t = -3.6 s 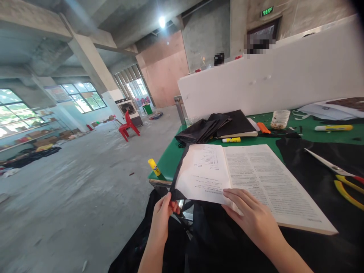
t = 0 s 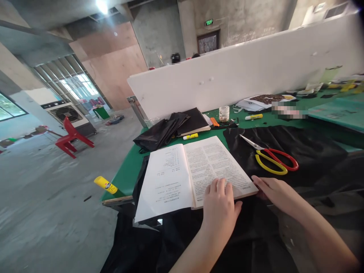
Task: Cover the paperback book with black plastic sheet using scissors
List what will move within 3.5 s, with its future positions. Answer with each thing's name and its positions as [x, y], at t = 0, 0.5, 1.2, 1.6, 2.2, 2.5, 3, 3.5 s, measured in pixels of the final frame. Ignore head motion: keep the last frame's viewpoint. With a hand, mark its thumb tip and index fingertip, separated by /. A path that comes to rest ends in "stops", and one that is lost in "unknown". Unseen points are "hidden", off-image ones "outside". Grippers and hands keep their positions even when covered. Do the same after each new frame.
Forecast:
paperback book: [191, 174] [191, 175] [184, 174] [182, 180] [180, 177] [186, 181] stops
black plastic book cover: [142, 178] [140, 182] [234, 167] [230, 166] [228, 167] [230, 164] stops
left hand: [238, 201]/[233, 183] [237, 189]/[237, 182] [149, 188]/[146, 179] [137, 214]/[140, 205] [152, 188]/[162, 193] [199, 150]/[198, 152] [193, 135]/[193, 138] [196, 136]/[195, 137]
right hand: [253, 177]/[260, 195] [260, 170]/[254, 180] [241, 182]/[239, 189] [237, 184]/[235, 192] [246, 158]/[248, 158] [217, 134]/[217, 136] [212, 134]/[214, 135] [215, 131]/[214, 134]

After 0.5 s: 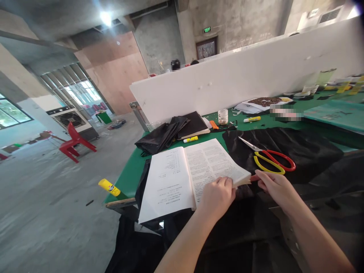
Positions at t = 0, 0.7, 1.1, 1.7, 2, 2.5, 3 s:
paperback book: [191, 177] [184, 175] [182, 182] [180, 177] [186, 183] stops
black plastic book cover: [142, 184] [232, 168] [228, 168] [226, 169] [229, 166] stops
left hand: [235, 189]/[234, 182] [151, 189]/[148, 181] [140, 215]/[142, 207] [154, 188]/[163, 193] [198, 153]/[198, 154] [192, 138]/[193, 141] [196, 139]/[195, 140]
right hand: [256, 171]/[252, 180] [239, 183]/[238, 190] [235, 184]/[234, 192] [243, 159]/[245, 160] [216, 137]/[216, 138] [211, 137]/[213, 138] [214, 134]/[213, 137]

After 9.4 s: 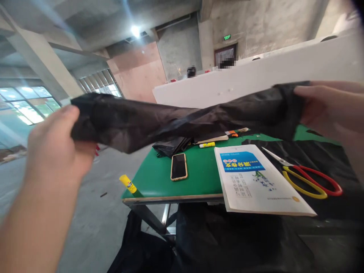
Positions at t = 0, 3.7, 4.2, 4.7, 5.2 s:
black plastic book cover: [185, 121] [225, 224] [229, 221] [228, 219] [219, 187]
right hand: [292, 93]/[275, 97] [192, 170]/[189, 168] [208, 164]/[208, 161] [209, 164]/[210, 162] [209, 149]/[208, 143]

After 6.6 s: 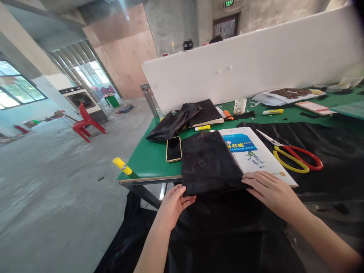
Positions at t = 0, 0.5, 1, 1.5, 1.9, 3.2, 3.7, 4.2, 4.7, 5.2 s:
left hand: [186, 187]/[186, 189] [185, 188]/[183, 191] [185, 188]/[182, 185] [185, 188]/[181, 180] [184, 191]/[180, 182] [185, 190]/[181, 179] [184, 193]/[195, 192] [201, 188]/[204, 189] [201, 191]/[201, 186] [195, 188]/[200, 186]
right hand: [250, 186]/[242, 182] [253, 187]/[244, 181] [225, 194]/[219, 178] [216, 189]/[208, 186] [223, 197]/[214, 194] [252, 184]/[240, 183] [242, 191]/[234, 180] [229, 191]/[218, 186] [223, 195]/[214, 186] [222, 202]/[210, 194]

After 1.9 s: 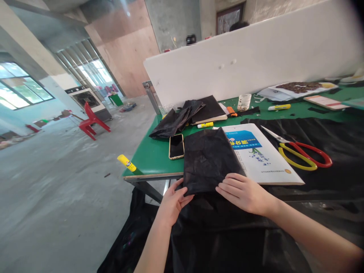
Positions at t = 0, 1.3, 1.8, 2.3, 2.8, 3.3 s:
left hand: [187, 187]/[183, 179] [188, 186]/[184, 176] [187, 190]/[198, 188] [204, 185]/[207, 185] [204, 188]/[204, 183] [198, 185]/[203, 183]
right hand: [226, 194]/[217, 191] [256, 181]/[244, 180] [245, 188]/[238, 177] [232, 188]/[221, 183] [226, 192]/[217, 182] [225, 198]/[213, 191]

